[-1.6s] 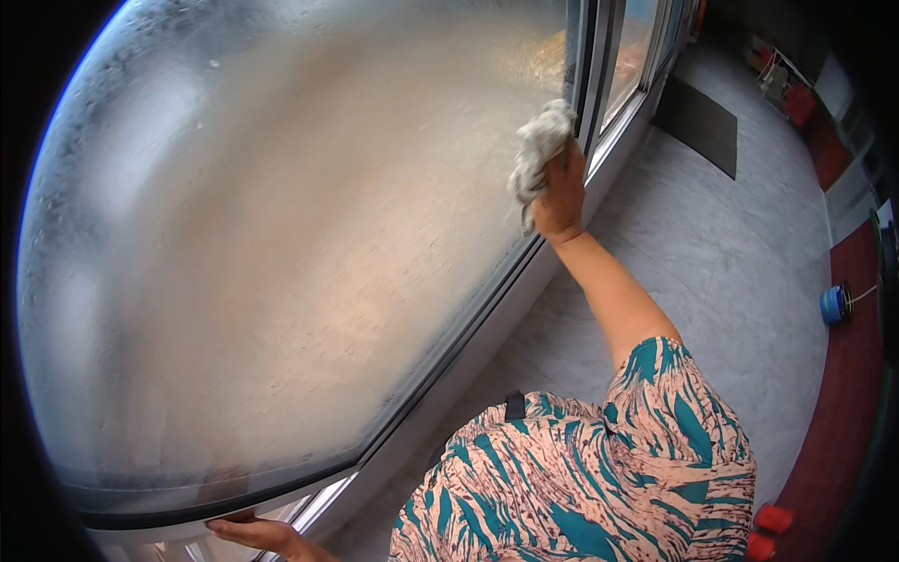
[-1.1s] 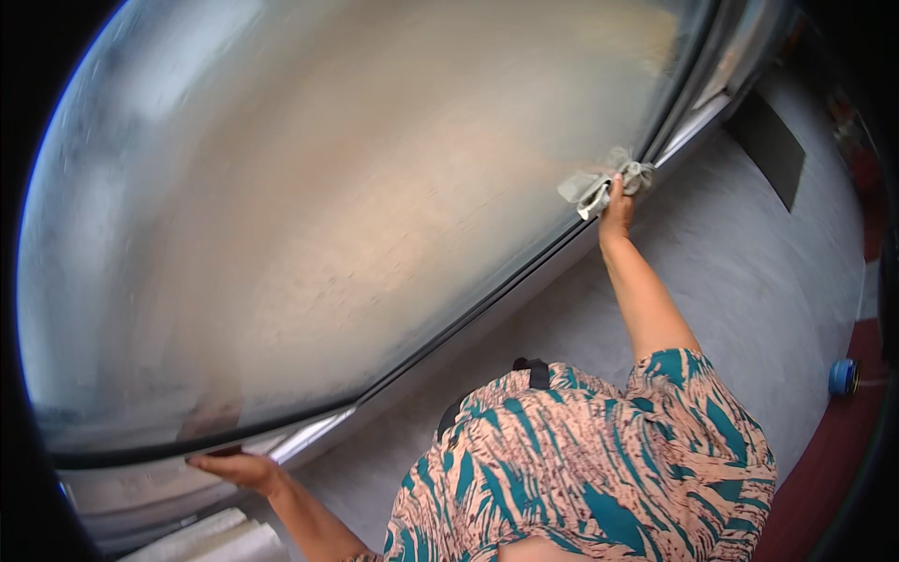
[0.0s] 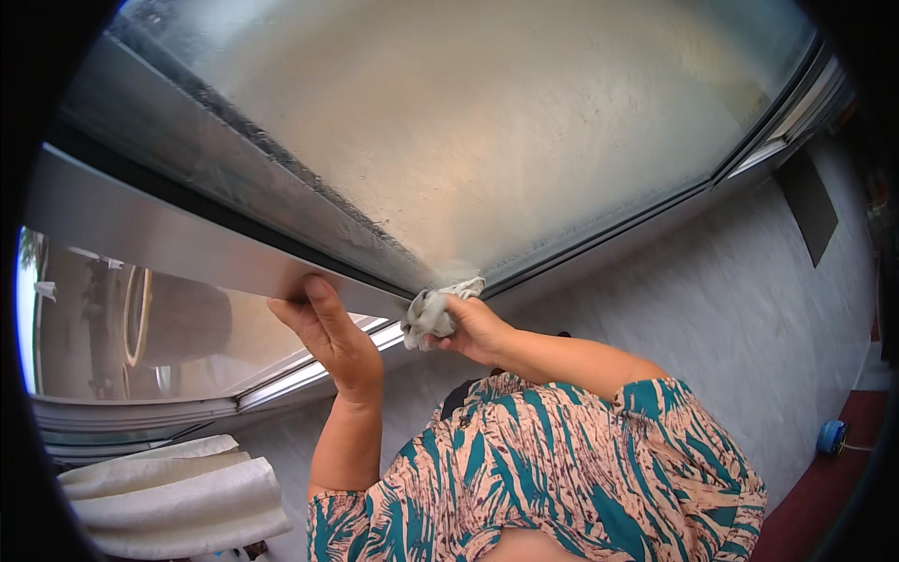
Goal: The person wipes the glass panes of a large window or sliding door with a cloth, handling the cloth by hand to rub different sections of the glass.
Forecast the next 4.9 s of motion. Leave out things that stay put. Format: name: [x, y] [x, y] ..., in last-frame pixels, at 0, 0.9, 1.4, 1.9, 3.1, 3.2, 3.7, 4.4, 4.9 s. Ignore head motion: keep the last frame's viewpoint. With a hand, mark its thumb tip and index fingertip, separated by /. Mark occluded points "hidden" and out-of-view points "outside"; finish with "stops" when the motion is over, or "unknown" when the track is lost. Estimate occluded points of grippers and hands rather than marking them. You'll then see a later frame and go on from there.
grey-white cloth: [433, 313] [475, 266] [454, 269] [732, 143] [439, 287] [498, 263] [609, 223] [667, 205] [591, 246]
left hand: [308, 286]/[297, 262] [296, 311]/[284, 293] [265, 333]/[263, 316] [238, 367]/[235, 348] [336, 259]/[306, 239] [347, 261]/[317, 243] [315, 306]/[294, 299] [257, 332]/[250, 331] [249, 350]/[250, 356]
right hand: [433, 291]/[422, 305] [455, 294]/[464, 257] [491, 272]/[477, 258] [718, 150]/[730, 140] [464, 288]/[458, 285] [523, 258]/[519, 254] [593, 225]/[601, 218] [652, 204]/[649, 202] [564, 252]/[592, 228]

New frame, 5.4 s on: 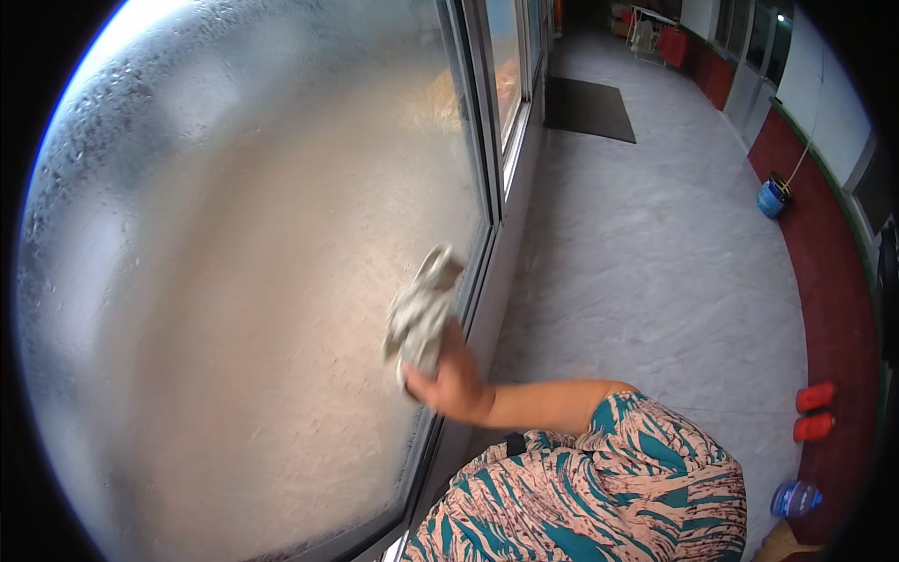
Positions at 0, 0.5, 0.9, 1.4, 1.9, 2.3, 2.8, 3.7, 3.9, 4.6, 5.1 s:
grey-white cloth: [421, 312] [444, 187] [359, 484] [369, 259] [465, 234] [434, 213] [333, 492] [493, 151] [487, 190] [359, 485] [448, 315]
left hand: outside outside outside outside outside outside outside outside outside outside/[268, 545] outside
right hand: [408, 359]/[411, 322] [421, 234]/[425, 208] [375, 495]/[366, 494] [366, 280]/[355, 249] [453, 246]/[463, 223] [418, 247]/[425, 222] [355, 524]/[328, 506] [471, 158]/[481, 141] [471, 192]/[477, 177] [385, 499]/[368, 476] [434, 342]/[433, 309]

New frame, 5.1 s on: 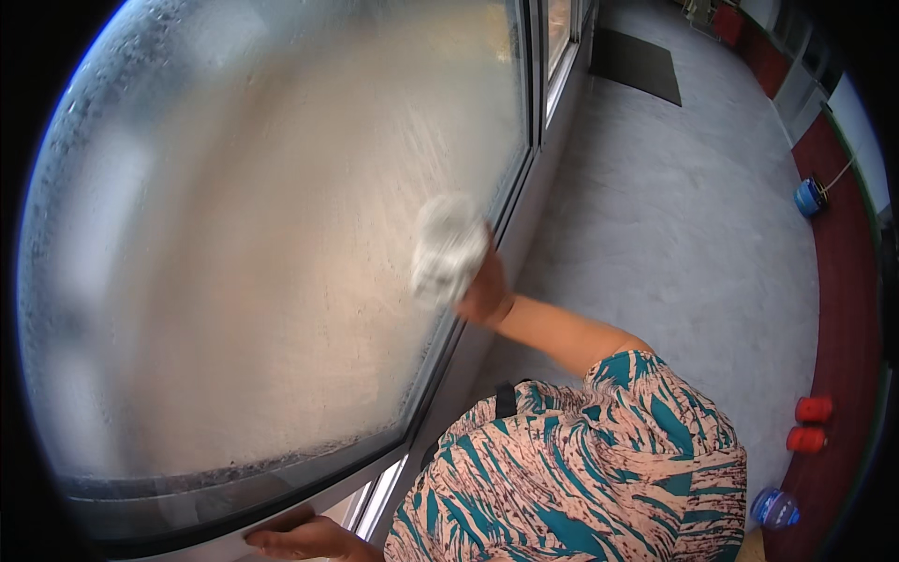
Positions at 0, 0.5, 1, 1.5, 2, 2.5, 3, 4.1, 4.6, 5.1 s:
grey-white cloth: [448, 250] [521, 156] [440, 348] [486, 316] [499, 270] [443, 297] [330, 174] [259, 445] hidden [184, 462]
metal-framed sliding glass pane: [281, 239] [281, 239] [248, 294] [233, 335] [215, 378] [153, 476] [157, 526] hidden hidden hidden
left hand: [242, 532]/[238, 501] outside/[241, 530] [231, 498]/[196, 541] [237, 549]/outside outside [401, 414]/[404, 397] [384, 426]/[381, 423] [373, 456]/[374, 465] [385, 453]/[385, 463] [399, 444]/[393, 438]
right hand: [429, 279]/[430, 241] [513, 160]/[517, 153] [435, 334]/[433, 326] [480, 300]/[476, 294] [498, 254]/[495, 247] [435, 286]/[433, 276] [323, 249]/[318, 199] [275, 444]/[257, 446] unknown

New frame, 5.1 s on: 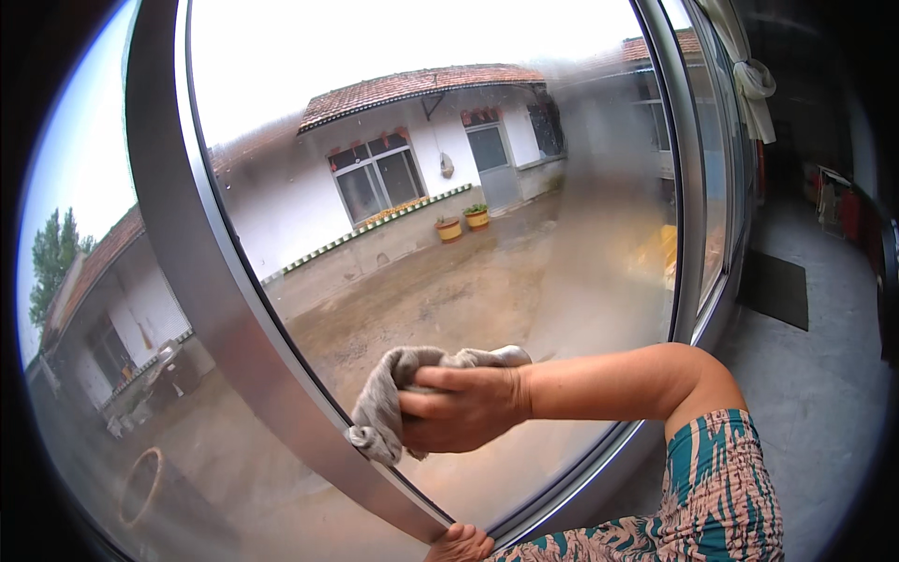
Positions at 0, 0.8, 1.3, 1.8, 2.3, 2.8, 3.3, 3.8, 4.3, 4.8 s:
grey-white cloth: [398, 393] [558, 77] [556, 129] [577, 82] [591, 111] [602, 137] [611, 160] [581, 290] [561, 137] [532, 284]
left hand: [483, 548]/[481, 541] [481, 540]/[475, 521] [444, 506]/[426, 501] [372, 517]/[342, 518] [603, 357]/[600, 297] [585, 361]/[590, 327] [563, 336]/[564, 340] [559, 315]/[563, 335] [576, 392]/[582, 414] [625, 411]/[620, 428]
right hand: [407, 428]/[390, 410] [555, 50]/[553, 20] [562, 188]/[556, 162] [587, 85]/[582, 68] [618, 100]/[615, 83] [609, 100]/[608, 79] [609, 163]/[605, 142] [591, 303]/[585, 284] [572, 192]/[569, 170] [557, 304]/[549, 287]

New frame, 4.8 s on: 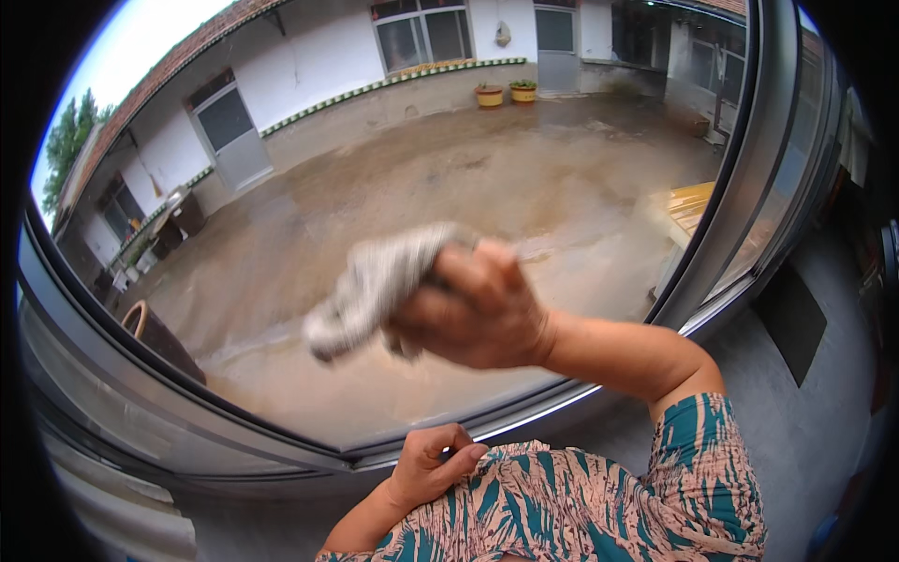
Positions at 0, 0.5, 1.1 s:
grey-white cloth: [382, 288] [376, 329] [379, 164]
left hand: [481, 448]/[470, 458] [366, 424]/[367, 433] [247, 359]/[197, 337]
right hand: [414, 321]/[400, 303] [398, 358]/[384, 343] [379, 254]/[382, 221]

